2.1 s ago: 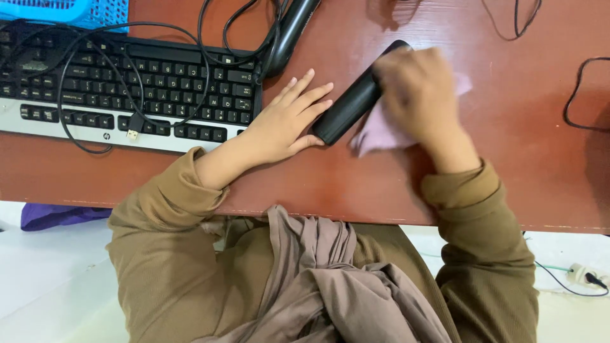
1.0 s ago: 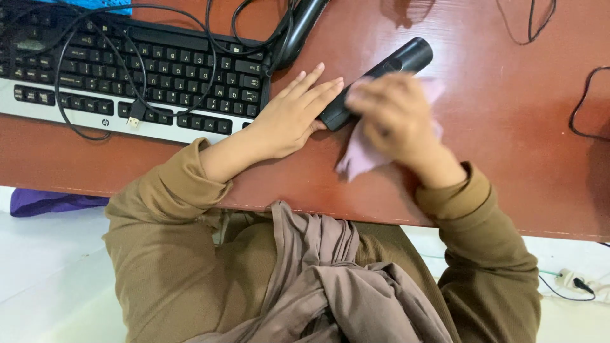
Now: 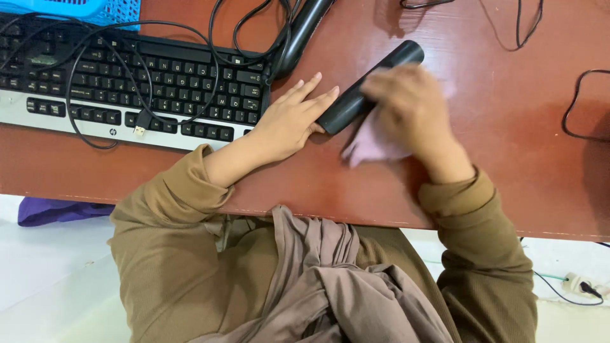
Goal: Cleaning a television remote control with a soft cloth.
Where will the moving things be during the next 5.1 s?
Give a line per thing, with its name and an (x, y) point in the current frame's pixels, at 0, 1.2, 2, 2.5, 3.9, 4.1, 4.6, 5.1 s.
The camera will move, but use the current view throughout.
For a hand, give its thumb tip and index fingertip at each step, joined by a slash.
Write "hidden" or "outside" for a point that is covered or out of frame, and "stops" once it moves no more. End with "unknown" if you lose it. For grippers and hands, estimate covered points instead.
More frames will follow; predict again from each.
light purple cloth: (389, 129) (380, 148) (423, 122) (419, 125) (396, 126) (391, 132) (367, 148) (375, 144)
left hand: (318, 127)/(336, 88) (334, 146)/(339, 101) (335, 142)/(333, 100) (329, 140)/(332, 100) (326, 138)/(339, 108) (326, 137)/(338, 107) (325, 136)/(332, 107) (321, 131)/(336, 96)
right hand: (392, 103)/(369, 87) (366, 123)/(346, 109) (421, 87)/(410, 73) (417, 92)/(409, 79) (384, 102)/(375, 78) (383, 104)/(370, 82) (347, 129)/(334, 106) (344, 133)/(328, 121)

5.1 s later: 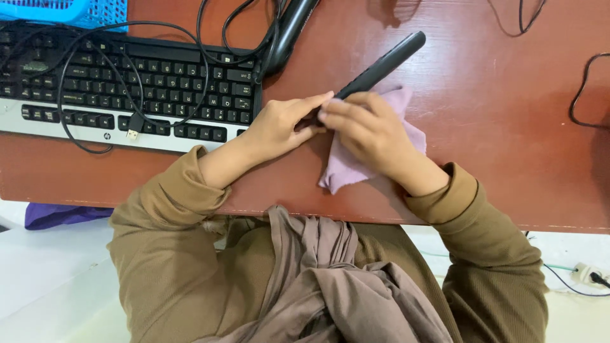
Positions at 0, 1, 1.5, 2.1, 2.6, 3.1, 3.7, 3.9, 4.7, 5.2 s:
black television remote control: (372, 77) (371, 73) (371, 72) (367, 69) (364, 69) (362, 69) (359, 69) (358, 67) (354, 73) (354, 74)
light purple cloth: (372, 141) (372, 137) (375, 132) (389, 121) (425, 90) (426, 97) (417, 99) (398, 107) (391, 100) (410, 86)
left hand: (317, 128)/(331, 92) (324, 136)/(331, 91) (321, 131)/(330, 90) (323, 132)/(329, 86) (320, 126)/(326, 82) (325, 128)/(322, 93) (323, 126)/(319, 89) (324, 125)/(318, 89) (325, 130)/(322, 71) (324, 124)/(333, 80)
right hand: (340, 130)/(322, 118) (358, 120)/(335, 104) (348, 135)/(326, 119) (363, 111)/(341, 105) (428, 55)/(412, 38) (413, 65)/(400, 54) (398, 65)/(388, 51) (376, 79)/(366, 55) (362, 70)/(354, 53) (394, 46)/(388, 31)

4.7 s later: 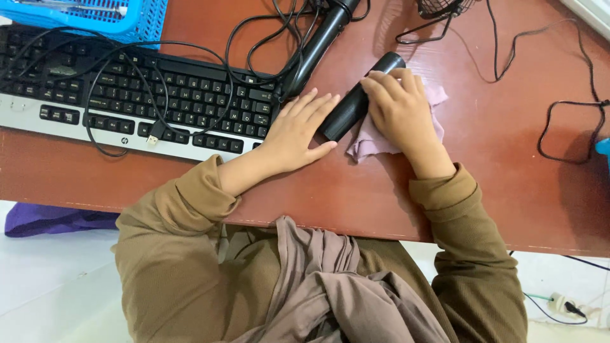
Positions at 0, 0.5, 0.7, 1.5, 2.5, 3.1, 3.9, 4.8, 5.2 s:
light purple cloth: (396, 122) (411, 111) (391, 133) (390, 128) (405, 116) (404, 122) (369, 161) (386, 137) (391, 126)
left hand: (334, 146)/(335, 94) (332, 141)/(344, 102) (330, 139)/(342, 101) (330, 140)/(342, 100) (332, 141)/(343, 101) (331, 143)/(342, 102) (316, 140)/(331, 101) (338, 152)/(334, 104) (334, 145)/(331, 104)
right hand: (370, 95)/(365, 80) (397, 77)/(393, 64) (365, 109)/(358, 90) (369, 109)/(359, 95) (390, 94)/(380, 80) (390, 97)/(379, 73) (342, 153)/(325, 141) (371, 115)/(361, 102) (381, 101)/(372, 87)

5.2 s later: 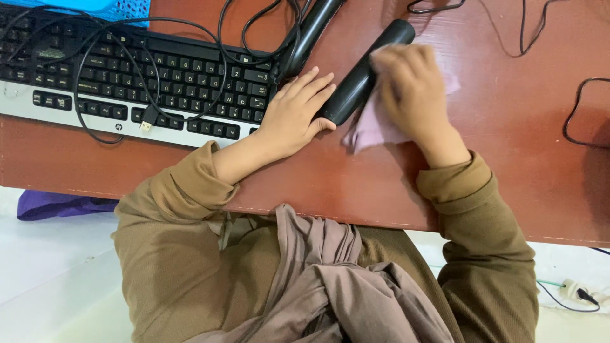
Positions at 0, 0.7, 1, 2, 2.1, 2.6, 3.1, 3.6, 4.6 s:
black television remote control: (367, 72) (369, 85) (368, 93) (369, 87) (368, 80) (366, 77) (371, 72) (372, 68) (379, 86)
light purple cloth: (395, 110) (421, 98) (430, 95) (426, 99) (424, 97) (414, 89) (362, 141) (369, 124) (426, 89)
left hand: (334, 130)/(331, 86) (332, 128)/(337, 93) (331, 138)/(336, 98) (327, 136)/(336, 94) (327, 132)/(336, 89) (316, 118)/(339, 91) (320, 123)/(336, 96) (325, 120)/(336, 87) (329, 133)/(344, 122)
right hand: (384, 82)/(374, 67) (428, 63)/(415, 43) (417, 71)/(399, 59) (426, 61)/(423, 50) (427, 59)/(426, 47) (419, 54)/(419, 39) (352, 114)/(341, 100) (357, 108)/(346, 99) (438, 53)/(434, 37)

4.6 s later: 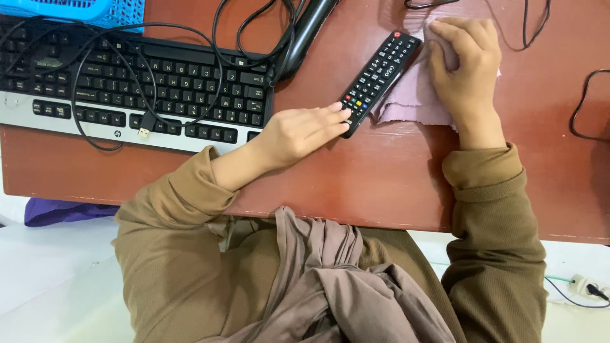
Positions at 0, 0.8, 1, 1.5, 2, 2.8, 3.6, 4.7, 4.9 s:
black television remote control: (378, 83) (371, 73) (371, 69) (368, 68) (365, 71) (361, 72) (355, 69) (375, 88) (373, 92)
light purple cloth: (429, 84) (418, 93) (416, 95) (416, 95) (423, 87) (421, 90) (381, 123) (436, 94) (436, 100)
left hand: (328, 132)/(343, 120) (327, 134)/(343, 124) (324, 130)/(337, 118) (342, 129)/(326, 87) (328, 120)/(325, 81) (326, 127)/(333, 79) (326, 135)/(339, 90) (326, 132)/(347, 96) (327, 130)/(348, 103)
right hand: (441, 46)/(436, 29) (407, 63)/(401, 52) (406, 63)/(401, 54) (409, 61)/(404, 52) (428, 53)/(422, 38) (421, 56)/(413, 47) (364, 92)/(371, 79) (454, 53)/(441, 43) (422, 70)/(411, 63)

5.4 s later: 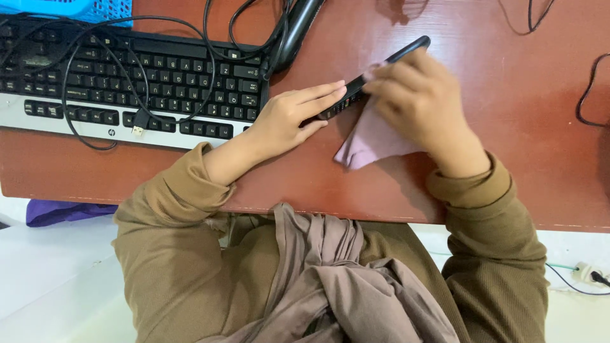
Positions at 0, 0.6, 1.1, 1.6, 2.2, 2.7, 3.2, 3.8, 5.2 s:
black television remote control: (373, 79) (371, 77) (371, 79) (371, 76) (370, 75) (369, 75) (371, 72) (367, 65) (366, 63)
light purple cloth: (386, 126) (421, 94) (419, 98) (411, 106) (402, 109) (389, 119) (390, 110) (437, 86) (424, 88)
left hand: (324, 126)/(345, 92) (323, 127)/(341, 87) (325, 128)/(343, 85) (325, 128)/(341, 85) (325, 128)/(342, 85) (324, 127)/(342, 83) (328, 127)/(340, 79) (333, 125)/(327, 80) (330, 121)/(341, 84)
right hand: (382, 92)/(374, 87) (446, 50)/(438, 38) (442, 62)/(438, 57) (411, 76)/(411, 78) (393, 81)/(395, 81) (361, 104)/(367, 102) (379, 86)/(368, 76) (456, 58)/(447, 40) (428, 52)/(432, 48)

